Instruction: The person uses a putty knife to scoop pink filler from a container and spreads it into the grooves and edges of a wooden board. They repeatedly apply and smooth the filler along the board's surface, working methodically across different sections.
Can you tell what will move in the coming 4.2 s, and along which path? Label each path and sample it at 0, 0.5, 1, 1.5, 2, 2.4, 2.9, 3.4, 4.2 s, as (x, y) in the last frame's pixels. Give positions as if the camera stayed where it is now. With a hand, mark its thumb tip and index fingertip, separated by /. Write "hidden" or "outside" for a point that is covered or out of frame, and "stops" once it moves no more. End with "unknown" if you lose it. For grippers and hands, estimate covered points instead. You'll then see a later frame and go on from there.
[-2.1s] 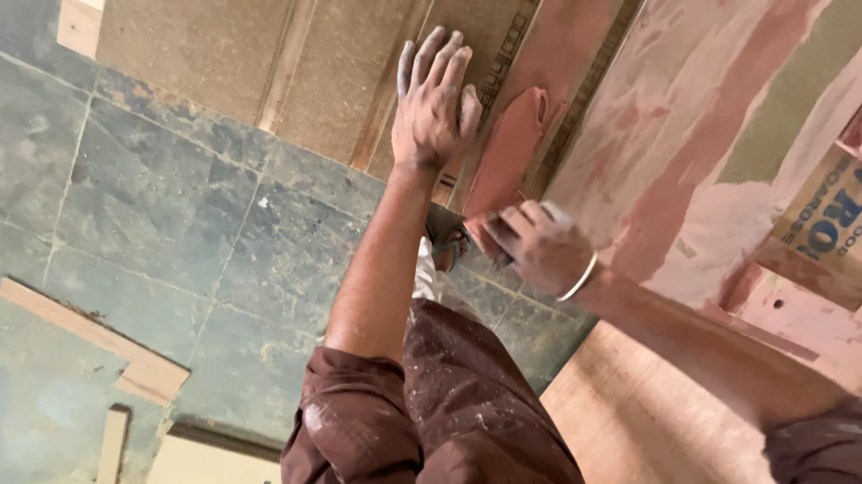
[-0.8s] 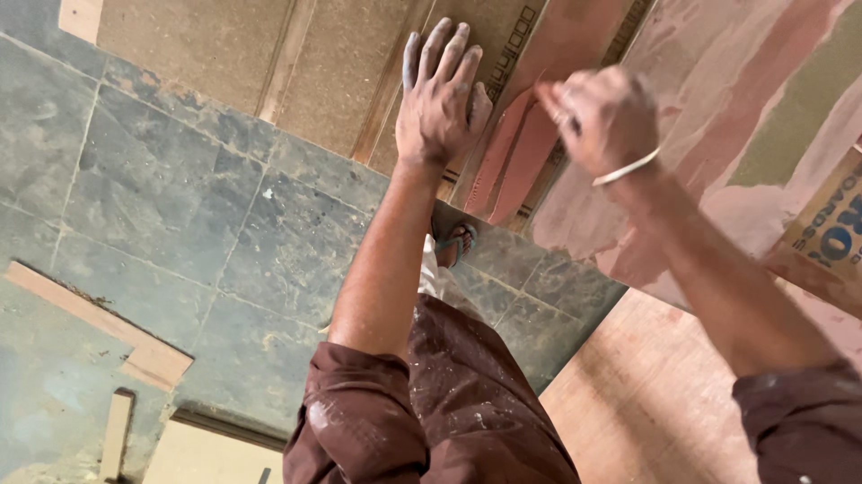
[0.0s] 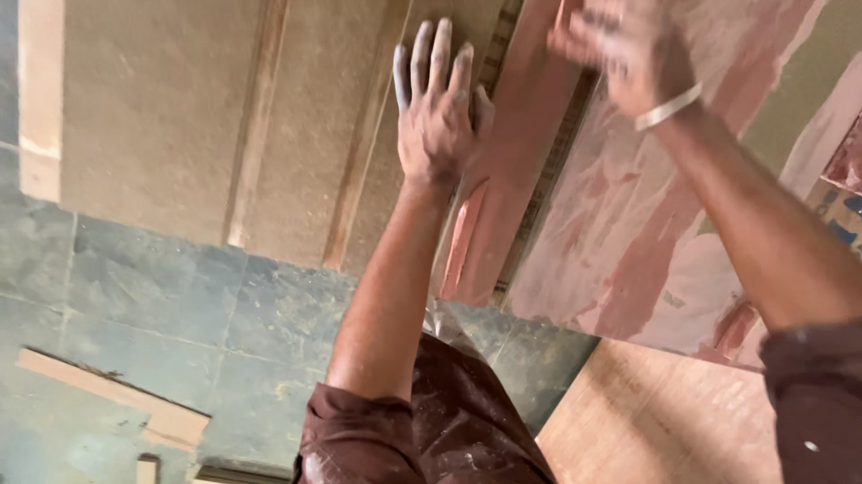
putty knife coated in pink filler: (568, 30) outside (536, 217) (525, 146) (475, 287) (509, 285) (511, 191) (583, 122) outside
left hand: (476, 93)/(463, 46) (472, 86)/(461, 39) (453, 125)/(457, 87) (429, 160)/(435, 116) (449, 119)/(454, 75) (441, 126)/(444, 79) (438, 132)/(443, 84) (425, 121)/(436, 80) outside
right hand: (587, 81)/(564, 56) outside (535, 222)/(522, 206) (533, 164)/(535, 157) (484, 283)/(486, 269) (523, 271)/(503, 257) (515, 193)/(543, 208) (599, 150)/(571, 107) outside

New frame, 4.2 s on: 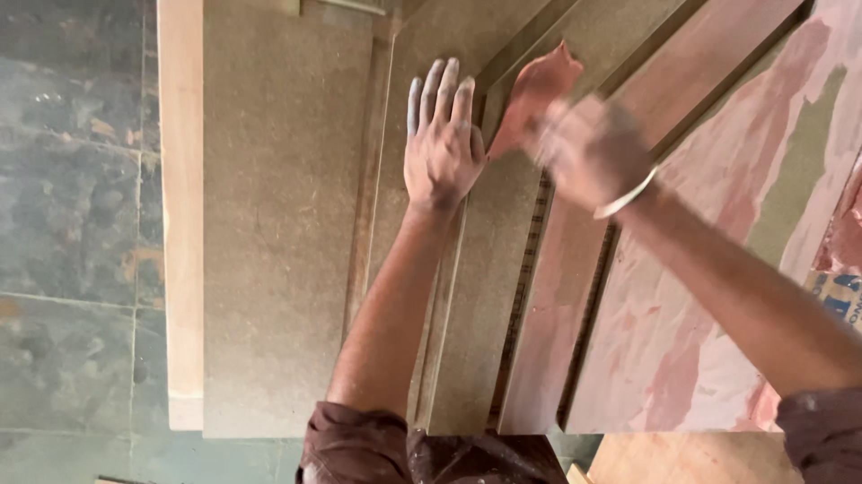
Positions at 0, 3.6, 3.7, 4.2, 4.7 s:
putty knife coated in pink filler: (541, 134) hidden hidden hidden outside
left hand: (462, 124)/(463, 73) outside stops
right hand: (561, 138)/(546, 118) outside unknown

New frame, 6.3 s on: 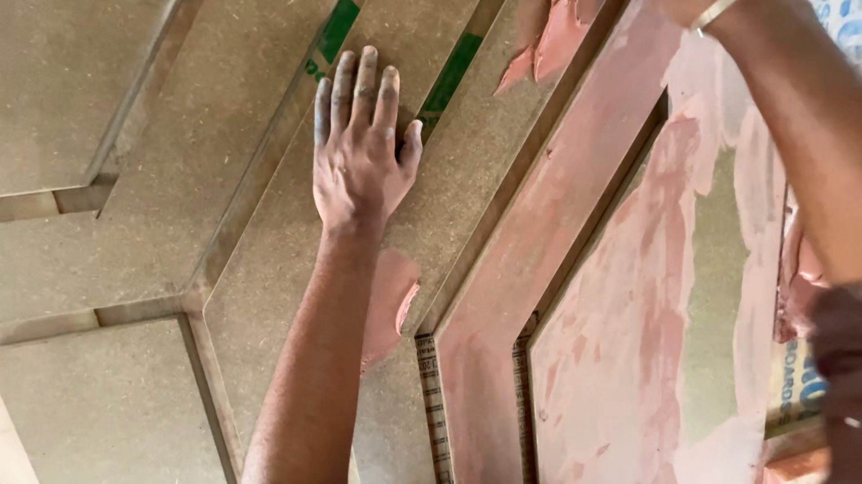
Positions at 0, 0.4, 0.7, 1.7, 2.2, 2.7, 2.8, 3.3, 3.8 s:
putty knife coated in pink filler: hidden hidden (535, 95) (471, 223) (516, 89) outside (521, 30) (515, 119) (564, 39)
left hand: (411, 125)/(387, 70) (412, 126)/(389, 73) (409, 128)/(385, 73) (409, 123)/(395, 78) (402, 143)/(391, 97) (400, 145)/(394, 99) stops

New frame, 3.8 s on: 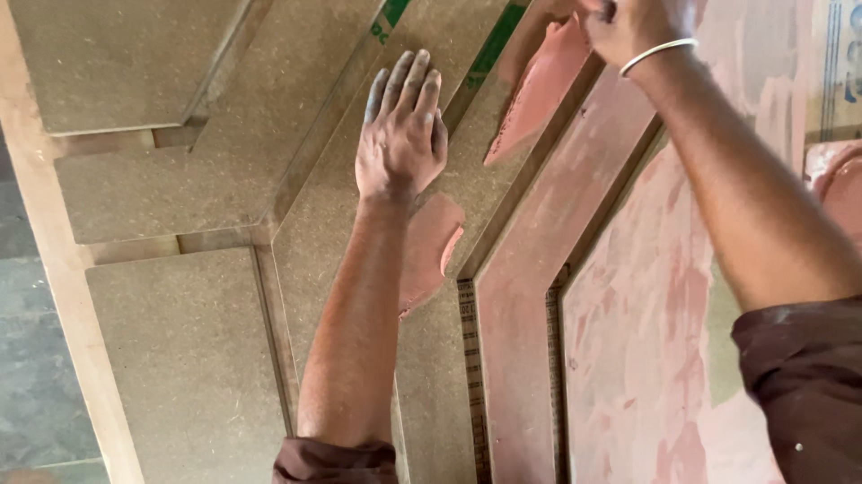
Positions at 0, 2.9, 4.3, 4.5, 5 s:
putty knife coated in pink filler: (594, 7) (534, 27) hidden (592, 57) (577, 77)
right hand: (587, 16)/(601, 18) (541, 31)/(548, 27) unknown

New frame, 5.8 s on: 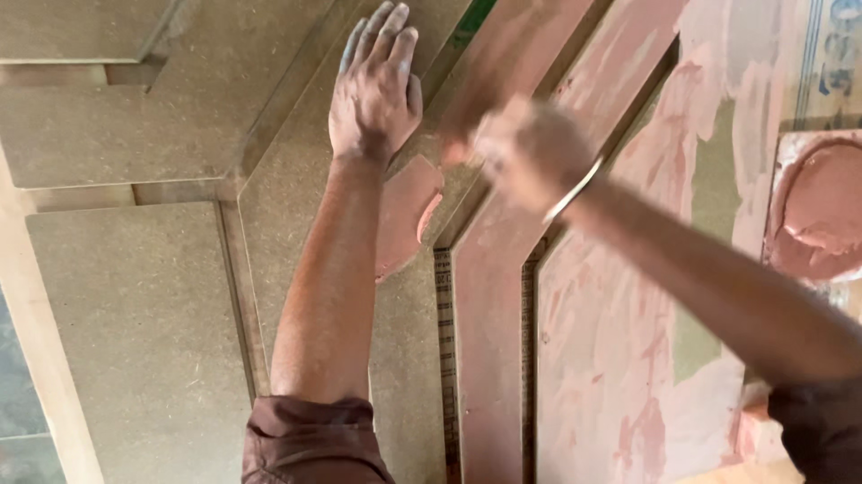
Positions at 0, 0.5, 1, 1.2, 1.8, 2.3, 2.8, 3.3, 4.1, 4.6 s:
putty knife coated in pink filler: (461, 151) (514, 130) (408, 277) (474, 153) (527, 57) (418, 177) (472, 142) (348, 302) (575, 138) (585, 110)
left hand: (401, 70)/(408, 27) (407, 70)/(410, 29) (391, 91)/(399, 55) (353, 151)/(369, 110) (341, 151)/(353, 118) (322, 145)/(339, 124) (332, 144)/(342, 115) (323, 143)/(338, 124) (315, 268)/(314, 224) (319, 253)/(316, 209)
right hand: (478, 152)/(488, 154) (515, 140)/(504, 131) (406, 263)/(411, 256) (472, 156)/(474, 147) (531, 70)/(542, 61) (431, 191)/(440, 197) (498, 163)/(486, 134) (347, 297)/(356, 284) (589, 161)/(595, 151) (605, 116)/(598, 108)

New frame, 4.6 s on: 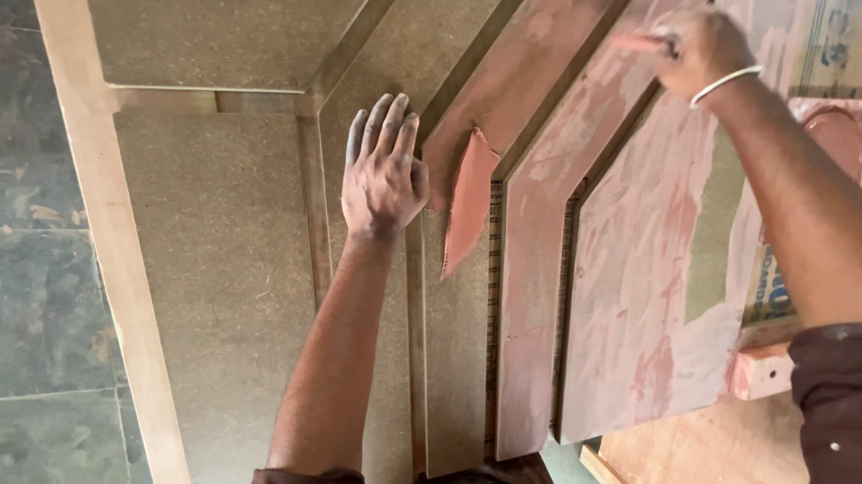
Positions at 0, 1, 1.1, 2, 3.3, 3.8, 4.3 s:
putty knife coated in pink filler: (644, 44) (449, 297) (463, 294) (443, 252) (438, 431) (427, 418) outside
left hand: (409, 160)/(410, 115) (400, 157)/(407, 119) (390, 188)/(401, 152) (381, 238)/(387, 204) (363, 425)/(359, 393) (346, 439)/(341, 405) (344, 429)/(340, 399)
right hand: (663, 49)/(656, 43) (445, 295)/(447, 290) (464, 298)/(465, 291) (469, 263)/(476, 263) (443, 432)/(460, 423) (421, 421)/(432, 417) outside

